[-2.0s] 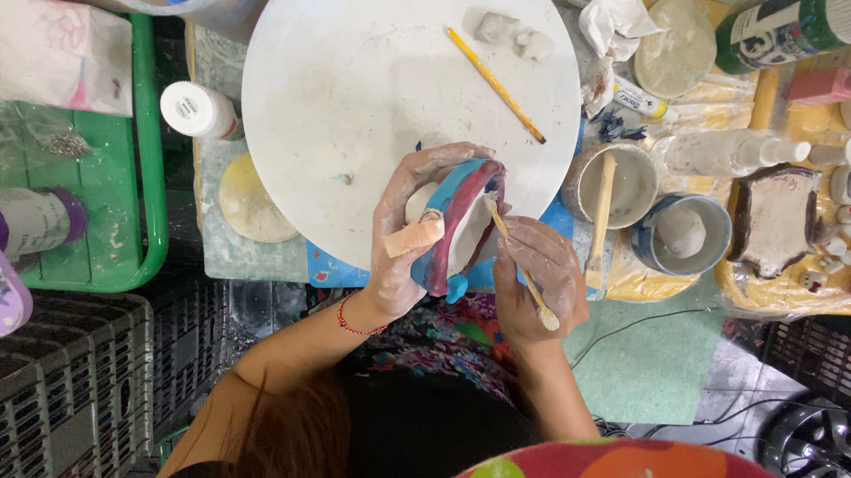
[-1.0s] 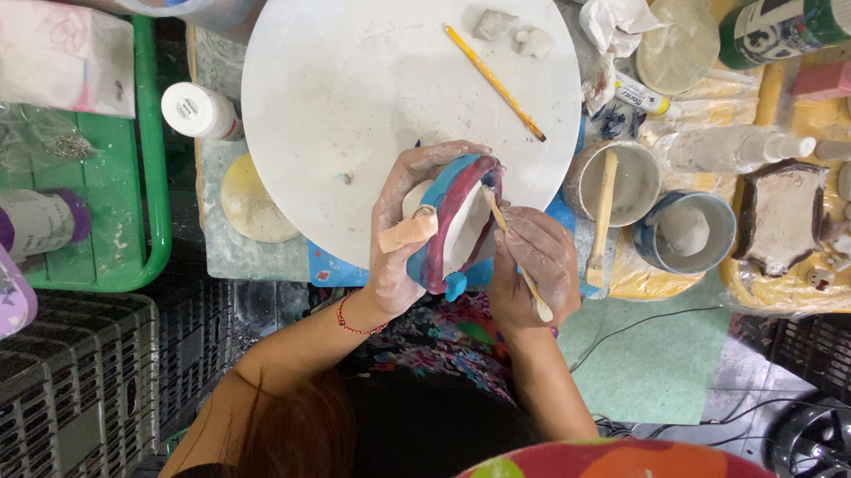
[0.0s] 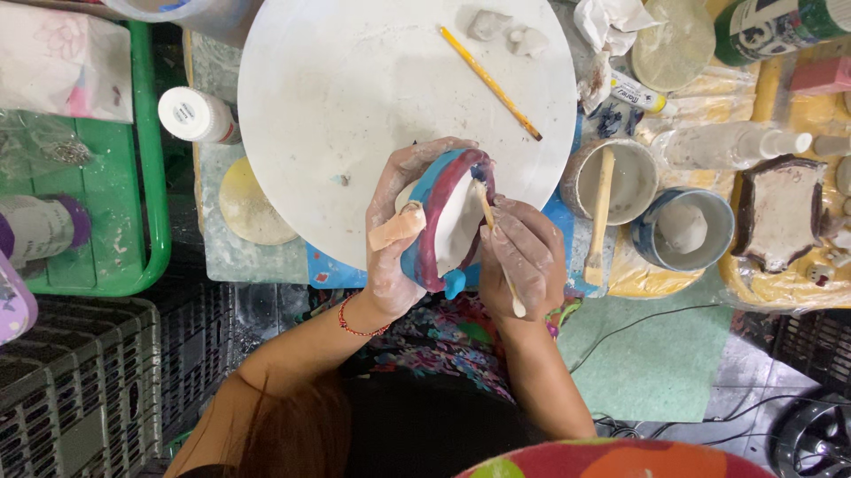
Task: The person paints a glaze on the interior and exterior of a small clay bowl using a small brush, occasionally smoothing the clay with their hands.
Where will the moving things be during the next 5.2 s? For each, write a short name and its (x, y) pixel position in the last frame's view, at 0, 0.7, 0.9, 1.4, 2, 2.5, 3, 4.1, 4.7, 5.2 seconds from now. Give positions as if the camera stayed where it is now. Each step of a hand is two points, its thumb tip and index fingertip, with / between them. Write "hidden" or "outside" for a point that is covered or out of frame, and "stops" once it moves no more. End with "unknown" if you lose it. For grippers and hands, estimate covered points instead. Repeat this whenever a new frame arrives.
small clay bowl with blue and maroon rim: (448, 219) (465, 222) (468, 223) (466, 219) (470, 222) (468, 222) (467, 222) (465, 223) (471, 227) (472, 230)
thin double-ended wooden modeling tool: (500, 250) (516, 248) (521, 248) (520, 244) (521, 248) (523, 250) (519, 249) (515, 247) (550, 291) (519, 247)
left hand: (413, 218)/(446, 146) (460, 225)/(466, 153) (460, 222)/(470, 148) (441, 218)/(464, 143) (449, 221)/(468, 147) (449, 221)/(468, 147) (449, 222)/(467, 148) (442, 222)/(464, 147) (454, 229)/(471, 161) (468, 238)/(473, 157)
right hand: (483, 224)/(502, 237) (503, 219)/(518, 233) (508, 217)/(524, 232) (504, 217)/(521, 231) (505, 218)/(518, 229) (507, 219)/(520, 232) (506, 218)/(513, 233) (495, 219)/(516, 231) (536, 239)/(538, 226) (494, 195)/(514, 196)

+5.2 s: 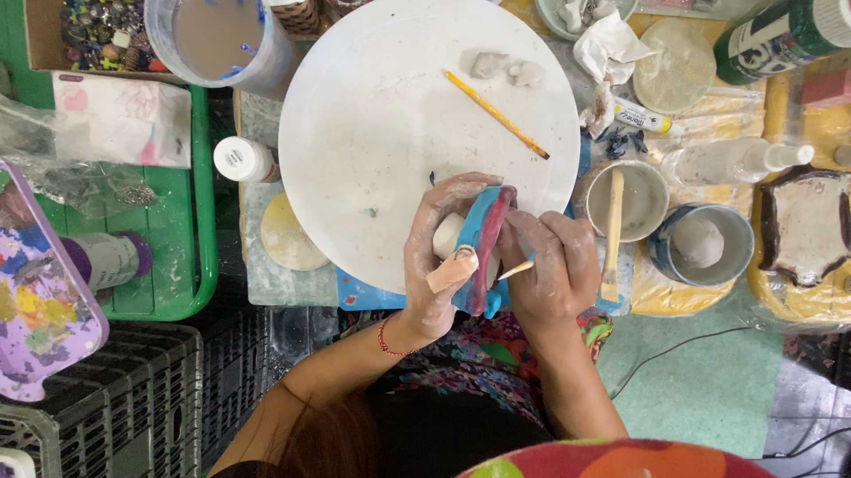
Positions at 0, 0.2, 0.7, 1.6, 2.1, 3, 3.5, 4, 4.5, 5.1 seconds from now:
thin double-ended wooden modeling tool: (528, 264) (529, 257) (550, 269) (540, 263) (564, 255) (606, 220) (699, 147) (708, 136) (625, 201) (541, 268)
left hand: (472, 255)/(477, 183) (471, 257)/(477, 185) (472, 256)/(478, 184) (466, 255)/(477, 185) (457, 246)/(476, 182) (436, 237)/(476, 179) stops
right hand: (502, 216)/(518, 216) (504, 214)/(519, 214) (520, 222)/(534, 224) (509, 208)/(528, 217) (527, 210)/(546, 214) (564, 199)/(579, 201) (662, 150)/(675, 150) (676, 131)/(680, 133) (701, 303)/(607, 241) (514, 246)/(537, 246)

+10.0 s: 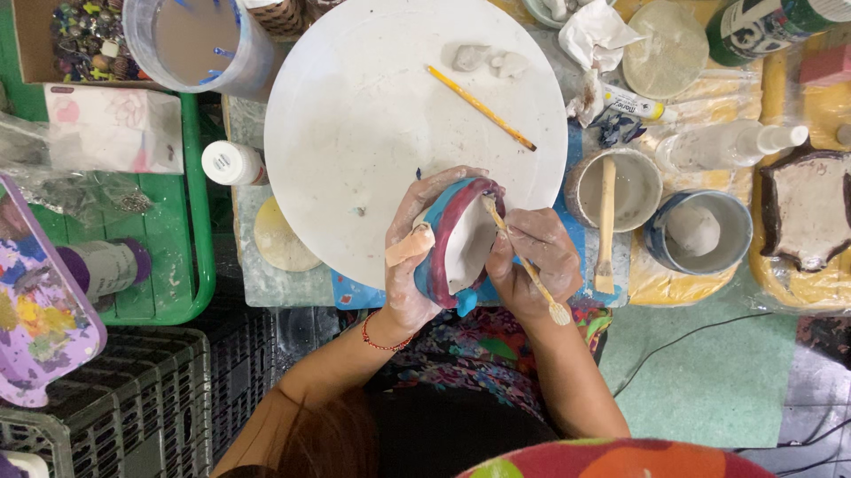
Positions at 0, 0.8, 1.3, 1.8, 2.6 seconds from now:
thin double-ended wooden modeling tool: (527, 263) (520, 262) (524, 261) (526, 264) (540, 244)

